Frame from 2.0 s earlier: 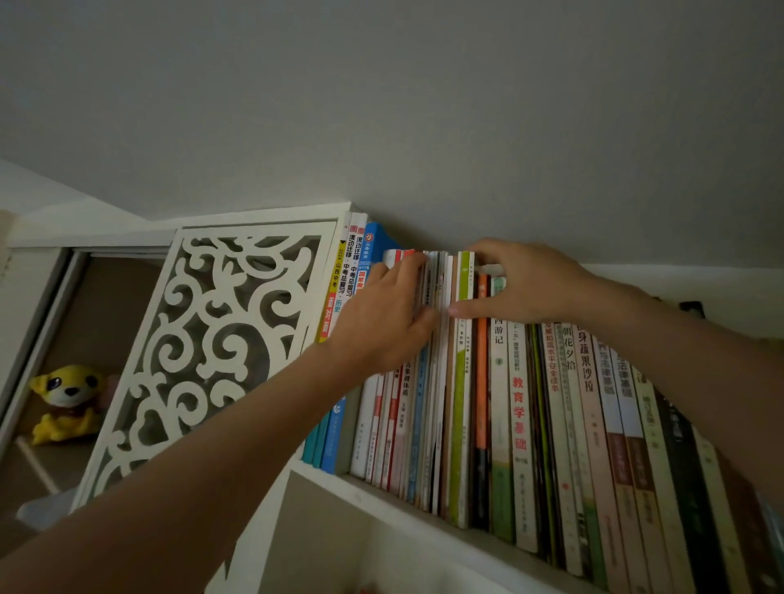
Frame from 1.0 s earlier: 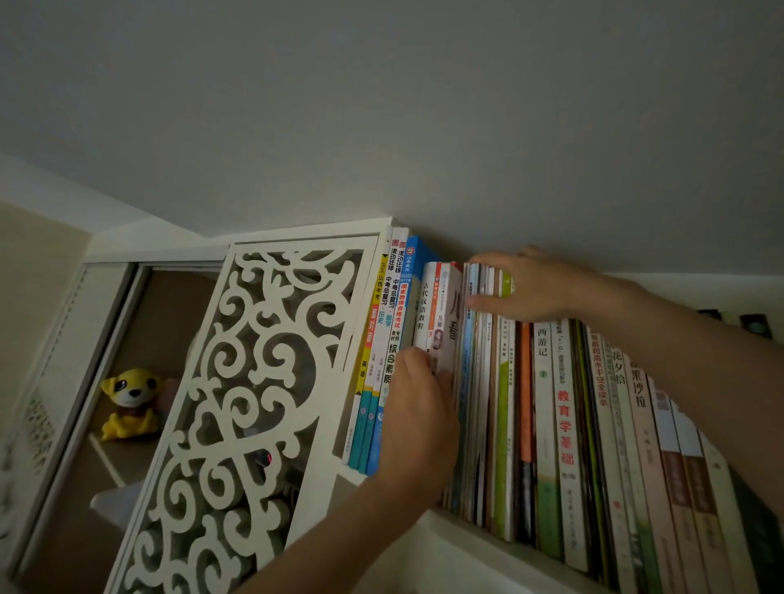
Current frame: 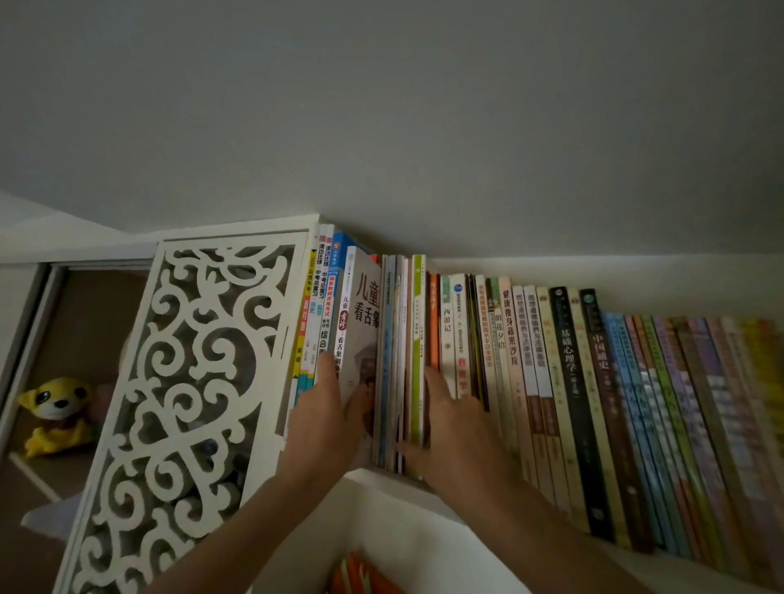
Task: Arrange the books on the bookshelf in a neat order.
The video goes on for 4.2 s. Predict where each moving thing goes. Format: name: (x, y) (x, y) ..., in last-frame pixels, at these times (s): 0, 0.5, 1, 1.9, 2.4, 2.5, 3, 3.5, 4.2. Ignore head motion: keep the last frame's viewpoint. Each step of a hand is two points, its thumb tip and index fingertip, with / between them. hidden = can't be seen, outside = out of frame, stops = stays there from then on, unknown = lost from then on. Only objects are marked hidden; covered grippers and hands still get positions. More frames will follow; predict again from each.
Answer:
white book with red and black title and doctor illustration: (356, 355) (323, 354) (341, 338) (343, 384) (354, 361) (355, 364) (355, 352) (371, 352) (414, 366)
left hand: (367, 378)/(347, 354) (311, 371)/(286, 362) (322, 363)/(301, 342) (322, 408)/(309, 376) (328, 376)/(319, 345) (326, 378)/(318, 341) (323, 354)/(319, 317) (351, 360)/(330, 339) (425, 370)/(399, 334)
right hand: (398, 436)/(424, 352) (421, 438)/(424, 359) (431, 400)/(419, 376) (425, 293)/(423, 274) (414, 274)/(420, 281) (415, 276)/(424, 280) (425, 265)/(430, 279) (417, 286)/(433, 275) (432, 305)/(431, 276)

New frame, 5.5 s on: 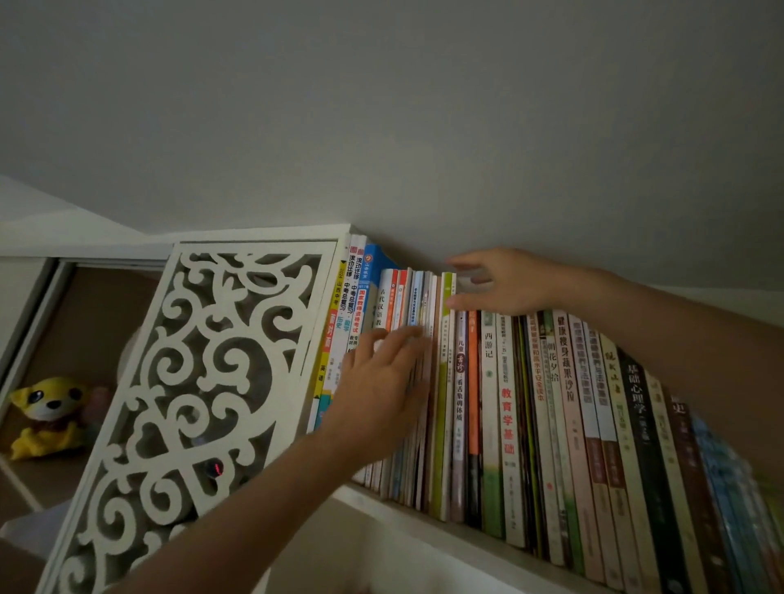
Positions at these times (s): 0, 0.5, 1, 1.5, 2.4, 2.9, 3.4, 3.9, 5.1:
thin brown book with ink painting of houses: (430, 394) (430, 394) (429, 388) (420, 377) (379, 397) (383, 421) (413, 377) (454, 383) (450, 404)
left hand: (431, 373)/(433, 324) (449, 296)/(439, 266) (447, 322)/(417, 275) (442, 379)/(418, 361) (344, 392)/(330, 380) (354, 400)/(347, 378) (402, 351)/(392, 327) (472, 385)/(436, 342) (433, 436)/(412, 362)
right hand: (442, 301)/(442, 257) (447, 313)/(432, 276) (445, 315)/(434, 284) (458, 382)/(442, 273) (442, 385)/(436, 267) (477, 364)/(455, 302) (457, 300)/(468, 287) (460, 335)/(447, 272) (409, 302)/(412, 276)

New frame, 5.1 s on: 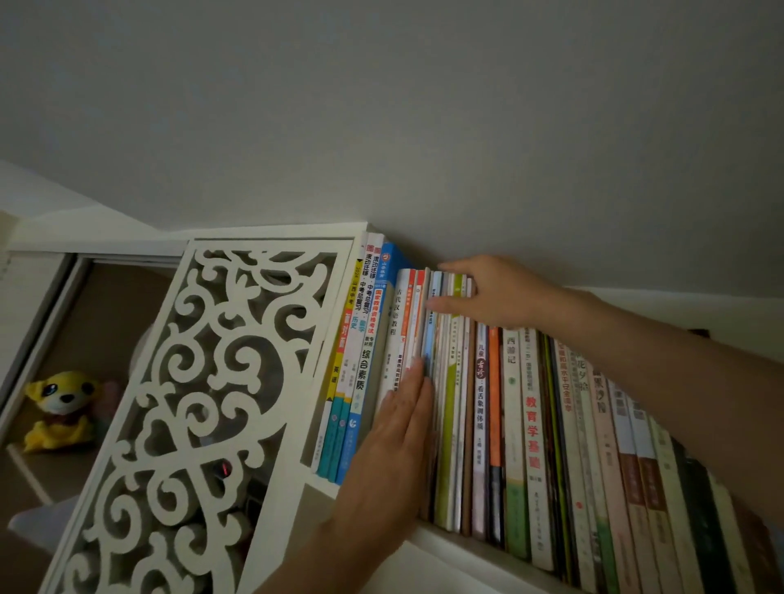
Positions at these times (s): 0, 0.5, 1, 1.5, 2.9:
left hand: (454, 445)/(431, 366) (422, 449)/(422, 378) (392, 452)/(399, 378) (360, 435)/(358, 355) (676, 515)/(623, 398)
right hand: (428, 303)/(431, 276) (411, 303)/(430, 289) (410, 302)/(431, 286) (354, 337)/(380, 251) (743, 438)/(712, 314)

